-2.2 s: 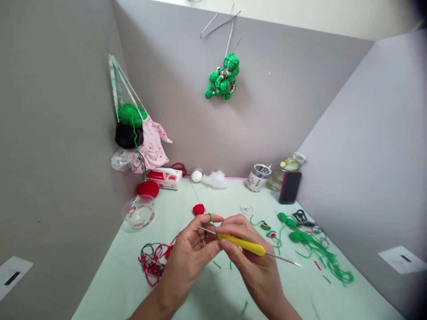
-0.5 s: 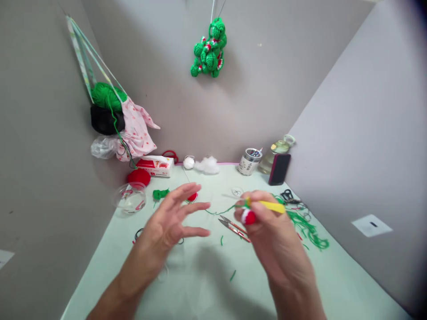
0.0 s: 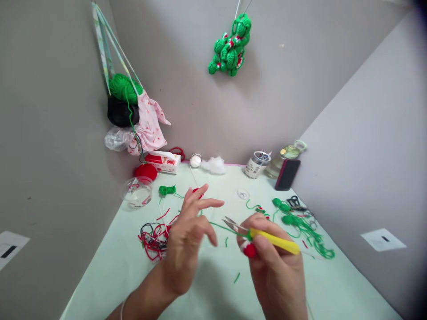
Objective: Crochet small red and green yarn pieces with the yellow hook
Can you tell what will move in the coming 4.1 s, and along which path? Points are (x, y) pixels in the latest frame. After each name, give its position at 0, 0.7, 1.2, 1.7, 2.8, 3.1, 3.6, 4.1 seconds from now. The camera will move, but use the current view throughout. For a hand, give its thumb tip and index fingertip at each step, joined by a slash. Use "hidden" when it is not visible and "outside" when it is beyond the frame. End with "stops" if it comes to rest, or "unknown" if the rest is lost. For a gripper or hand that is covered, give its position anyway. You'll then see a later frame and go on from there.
yellow crochet hook: (274, 241) (279, 242) (281, 239) (290, 237) (283, 238) (252, 281) (280, 231) (250, 287)
small red, white and green crochet piece: (249, 247) (239, 236) (236, 238) (226, 232) (234, 238) (234, 236) (235, 234) (224, 233)
left hand: (207, 218)/(224, 244) (243, 235)/(237, 206) (241, 236)/(238, 213) (234, 232)/(232, 212) (235, 230)/(235, 213) (238, 229)/(234, 211) (238, 231)/(237, 216) (239, 233)/(229, 209)
right hand: (252, 233)/(250, 227) (257, 232)/(249, 227) (258, 230)/(250, 230) (262, 230)/(247, 236) (257, 231)/(246, 233) (240, 237)/(229, 235) (255, 226)/(246, 228) (238, 247)/(226, 236)

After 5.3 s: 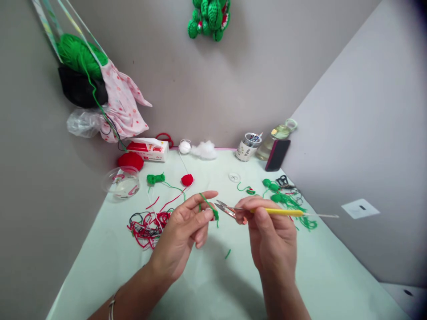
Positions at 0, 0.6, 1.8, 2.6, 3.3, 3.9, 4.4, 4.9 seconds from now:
yellow crochet hook: (279, 212) (278, 220) (271, 238) (261, 261) (252, 255) (267, 223) (264, 219) (272, 213)
small red, white and green crochet piece: (214, 214) (215, 217) (223, 220) (214, 218) (220, 224) (222, 220) (221, 220) (216, 219)
left hand: (220, 208)/(218, 194) (221, 207)/(218, 209) (228, 214)/(223, 198) (227, 217)/(218, 195) (226, 213)/(223, 198) (230, 216)/(224, 194) (231, 222)/(227, 201) (225, 216)/(224, 199)
right hand: (255, 207)/(242, 209) (248, 212)/(237, 216) (239, 220)/(228, 218) (227, 228)/(216, 224) (233, 223)/(222, 216) (240, 216)/(230, 217) (241, 212)/(232, 214) (252, 210)/(238, 214)

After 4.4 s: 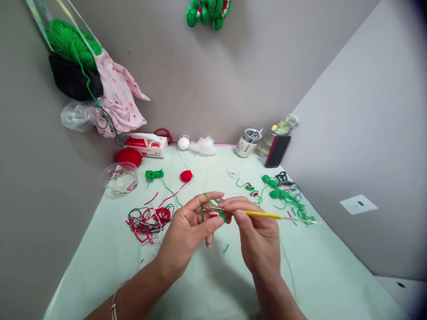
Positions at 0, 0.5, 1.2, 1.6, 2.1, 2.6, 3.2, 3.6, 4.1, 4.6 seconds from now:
yellow crochet hook: (260, 214) (269, 207) (281, 215) (263, 233) (265, 206) (253, 257) (245, 251) (263, 218) (249, 256) (263, 229)
right hand: (238, 207)/(228, 208) (249, 205)/(235, 209) (246, 209)/(233, 212) (236, 214)/(226, 209) (247, 205)/(233, 210) (225, 225)/(213, 218) (227, 218)/(216, 213) (239, 208)/(227, 210) (228, 223)/(216, 218) (229, 215)/(219, 214)

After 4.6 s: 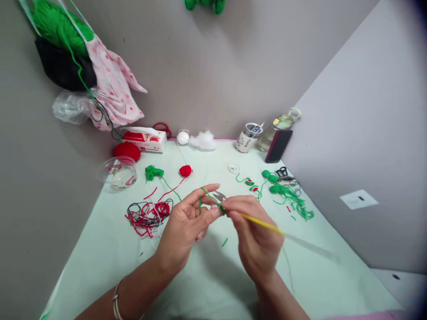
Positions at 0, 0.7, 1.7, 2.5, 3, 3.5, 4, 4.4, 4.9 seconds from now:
yellow crochet hook: (262, 223) (266, 203) (273, 218) (249, 246) (235, 247) (263, 203) (239, 247) (263, 208) (259, 240)
small red, white and green crochet piece: (222, 209) (218, 212) (213, 206) (218, 216) (219, 213) (221, 210) (220, 211) (219, 211) (211, 211)
small green yarn bundle: (154, 172) (154, 172) (156, 176) (157, 178) (158, 180) (159, 180) (159, 180) (161, 183) (162, 183)
right hand: (227, 210)/(217, 208) (248, 201)/(235, 205) (242, 207)/(230, 204) (231, 215)/(218, 210) (224, 214)/(213, 207) (243, 201)/(231, 203) (228, 215)/(216, 210) (241, 203)/(230, 203) (229, 219)/(218, 213)

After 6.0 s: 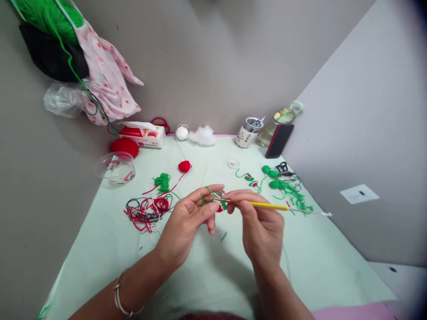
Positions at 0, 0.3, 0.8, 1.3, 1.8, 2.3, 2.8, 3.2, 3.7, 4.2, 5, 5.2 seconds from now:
yellow crochet hook: (265, 205) (272, 203) (281, 211) (271, 216) (268, 196) (256, 234) (237, 239) (263, 206) (244, 246) (270, 204) (283, 220) (264, 211)
small green yarn bundle: (162, 182) (162, 182) (164, 186) (168, 189) (169, 190) (170, 192) (171, 194) (174, 196) (174, 196) (178, 197) stops
right hand: (239, 197)/(228, 199) (250, 199)/(234, 201) (248, 204)/(234, 204) (241, 204)/(230, 200) (250, 196)/(236, 201) (232, 210)/(221, 205) (224, 207)/(215, 204) (240, 197)/(229, 199) (225, 214)/(214, 206) (246, 199)/(234, 201) (244, 207)/(231, 205) (241, 202)/(227, 204)

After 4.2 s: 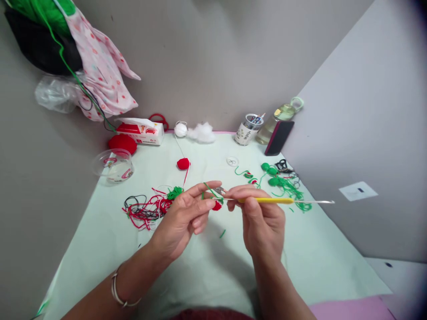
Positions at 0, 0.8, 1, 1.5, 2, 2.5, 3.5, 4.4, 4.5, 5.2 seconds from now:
yellow crochet hook: (269, 201) (282, 217) (263, 208) (264, 199) (262, 191) (240, 245) (256, 203) (268, 194) (265, 191) (247, 245)
right hand: (245, 196)/(232, 198) (243, 204)/(229, 202) (240, 199)/(226, 202) (241, 195)/(230, 197) (248, 190)/(234, 196) (221, 211)/(210, 204) (237, 196)/(226, 197) (250, 192)/(236, 195) (252, 191)/(236, 196) (223, 215)/(213, 207)

